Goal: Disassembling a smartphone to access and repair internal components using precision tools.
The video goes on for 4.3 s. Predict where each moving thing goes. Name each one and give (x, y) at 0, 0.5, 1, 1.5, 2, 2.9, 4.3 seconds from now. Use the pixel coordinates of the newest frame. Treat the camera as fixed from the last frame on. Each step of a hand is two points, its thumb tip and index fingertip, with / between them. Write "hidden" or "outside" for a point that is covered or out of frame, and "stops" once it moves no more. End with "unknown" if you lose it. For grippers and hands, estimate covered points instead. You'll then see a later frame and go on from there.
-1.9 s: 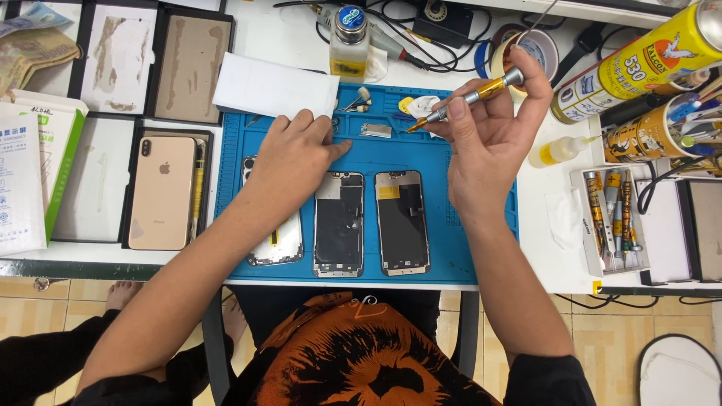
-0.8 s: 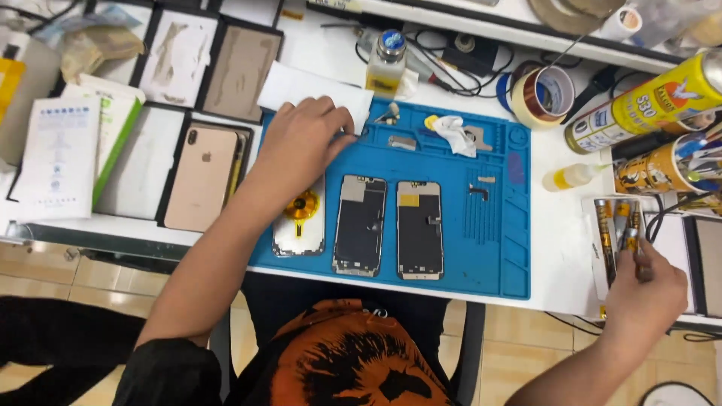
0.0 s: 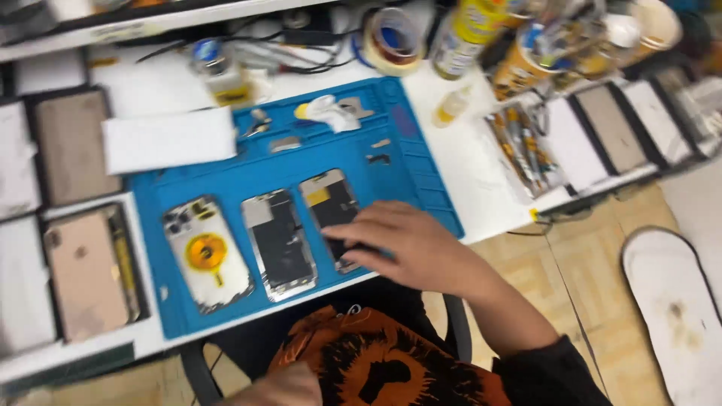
tiny silver metal bracket: hidden hidden hidden hidden hidden (260, 195) (254, 164)
left hand: outside (239, 217)/(230, 213) (250, 193)/(244, 188) (252, 184)/(249, 185) (251, 186)/(250, 186) (248, 186)/(241, 182) (247, 196)/(234, 179)
right hand: (350, 255)/(325, 236) (338, 253)/(326, 244) (364, 234)/(354, 224) (365, 233)/(356, 221) (364, 232)/(355, 220) (365, 231)/(356, 219) (371, 229)/(362, 216)

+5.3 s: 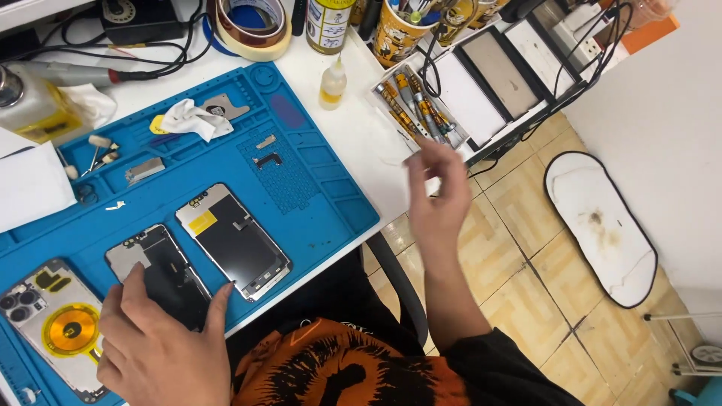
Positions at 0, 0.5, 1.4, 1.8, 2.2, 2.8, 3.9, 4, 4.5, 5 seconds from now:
phone screen assembly with silver patch: (165, 279) (166, 278) (164, 275) (162, 282) (119, 331) outside outside outside outside outside
orange and black patterned pry knife: hidden (454, 129) (444, 111) (436, 122) (483, 120) (253, 307) (213, 393) (224, 394) (213, 399) (211, 392)
left hand: (231, 288)/(135, 277) (211, 271)/(117, 272) (191, 274)/(88, 266) (187, 274)/(71, 257) (133, 339)/outside outside outside/(53, 378) outside/(53, 382) outside/(53, 387) outside/(72, 380)
right hand: (415, 159)/(418, 143) (450, 131)/(445, 123) (475, 129)/(468, 113) (456, 145)/(447, 126) (493, 164)/(478, 166) (178, 374)/(205, 339) (142, 354)/(205, 351) (149, 347)/(212, 348) (120, 364)/(162, 373) (134, 363)/(179, 364)

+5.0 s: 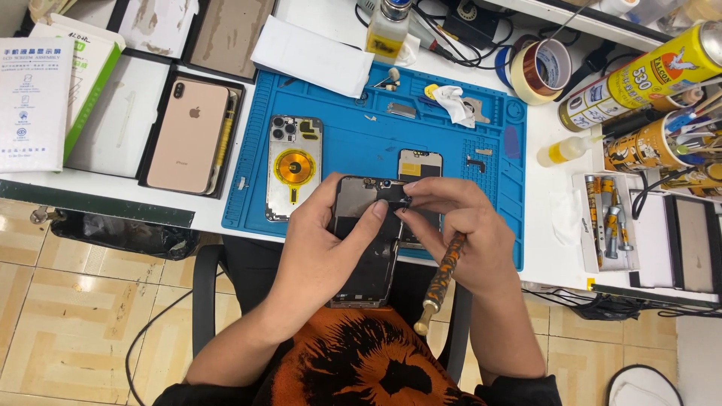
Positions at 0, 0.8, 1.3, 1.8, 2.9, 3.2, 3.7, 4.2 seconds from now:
phone screen assembly with silver patch: (365, 241) (366, 245) (364, 242) (366, 248) (371, 245) (371, 251) (390, 276) (437, 299)
orange and black patterned pry knife: (444, 274) (405, 283) (408, 295) (390, 302) (376, 302) (391, 306) (702, 289) (656, 274)
left hand: (381, 203)/(382, 196) (383, 210)/(384, 192) (385, 207)/(387, 196) (388, 209)/(386, 205) (393, 208)/(394, 202) (393, 216)/(389, 204) (411, 242)/(405, 232) (466, 280)/(459, 272)
right hand: (405, 217)/(446, 239) (407, 216)/(449, 237) (404, 216)/(449, 238) (407, 218)/(436, 242) (435, 223)/(426, 244) (428, 233)/(445, 250) (650, 264)/(600, 245) (609, 270)/(581, 259)

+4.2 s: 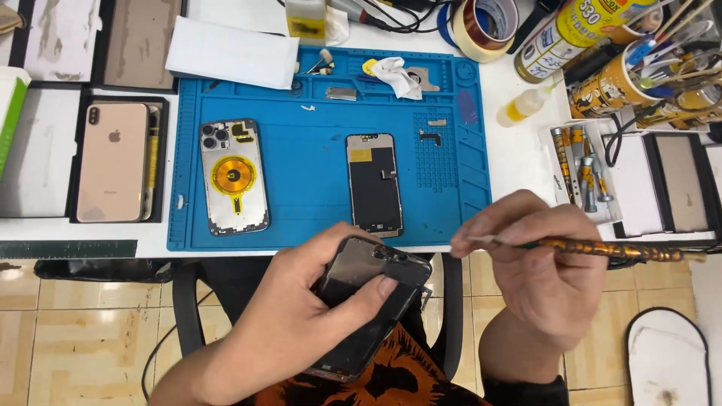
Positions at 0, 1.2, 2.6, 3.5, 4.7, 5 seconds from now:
phone screen assembly with silver patch: (363, 307) (328, 302) (321, 301) (325, 294) (329, 288) (345, 304)
orange and black patterned pry knife: (587, 247) (510, 221) (492, 205) (491, 209) (698, 169) (627, 115)
left hand: (392, 280)/(388, 271) (360, 273)/(363, 247) (354, 273)/(359, 254) (352, 267)/(361, 246) (355, 245)/(358, 236) (374, 254)/(369, 259)
right hand: (538, 248)/(508, 239) (420, 243)/(403, 231) (407, 234)/(392, 223) (407, 231)/(391, 220) (614, 156)/(652, 94) (602, 104)/(590, 78)

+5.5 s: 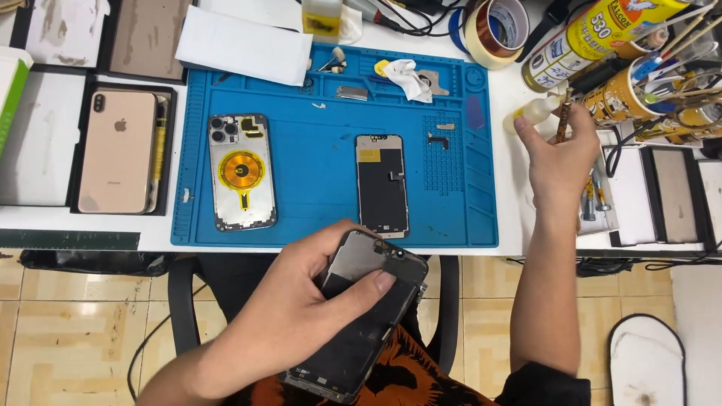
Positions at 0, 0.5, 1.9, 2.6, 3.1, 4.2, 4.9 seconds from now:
phone screen assembly with silver patch: (357, 316) (346, 311) (335, 316) (334, 315) (332, 315) (344, 300) (338, 309)
orange and black patterned pry knife: (563, 120) (607, 149) (534, 280) (528, 277) (522, 276) (615, 147) (648, 244)
small needle-tip squeeze bottle with yellow band: (532, 114) (567, 131) (483, 253) (479, 249) (475, 248) (568, 120) (534, 118)
left hand: (389, 274)/(393, 265) (378, 271)/(380, 269) (367, 275)/(378, 257) (369, 267)/(383, 247) (367, 266)/(378, 253) (372, 258)/(369, 254) (374, 269)/(379, 264)
right hand: (517, 118)/(545, 104) (559, 120)/(573, 97) (461, 280)/(450, 228) (458, 274)/(447, 223) (455, 270)/(444, 224) (559, 128)/(592, 108) (705, 237)/(656, 201)

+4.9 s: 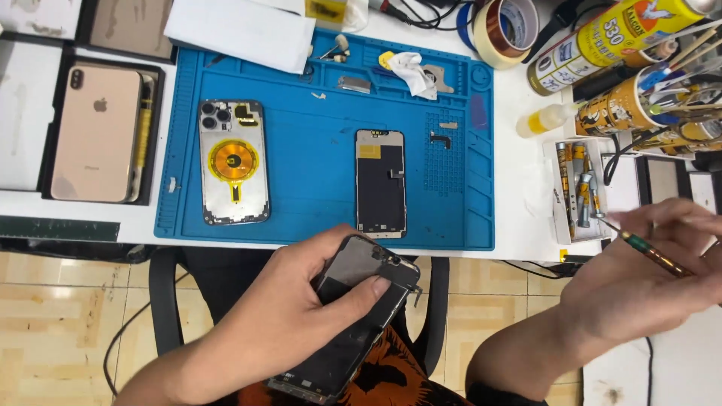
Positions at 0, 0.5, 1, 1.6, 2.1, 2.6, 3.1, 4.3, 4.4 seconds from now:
phone screen assembly with silver patch: (344, 319) (340, 295) (319, 156) (303, 139) (301, 146) (301, 147) (299, 145) stops
orange and black patterned pry knife: (666, 263) (507, 211) (499, 36) (465, 60) (463, 70) stops
left hand: (385, 278)/(388, 272) (380, 258)/(390, 248) (377, 108)/(391, 78) (340, 105)/(352, 102) (344, 115)/(344, 121) (343, 116)/(344, 123) (342, 113)/(343, 120) (344, 110)/(351, 113) (343, 108)/(350, 111)
right hand: outside/(675, 219) (456, 218)/(443, 214) (439, 35)/(418, 48) (406, 68)/(393, 81) (399, 95)/(394, 88) (393, 100)/(390, 91) (391, 96)/(385, 85) stops

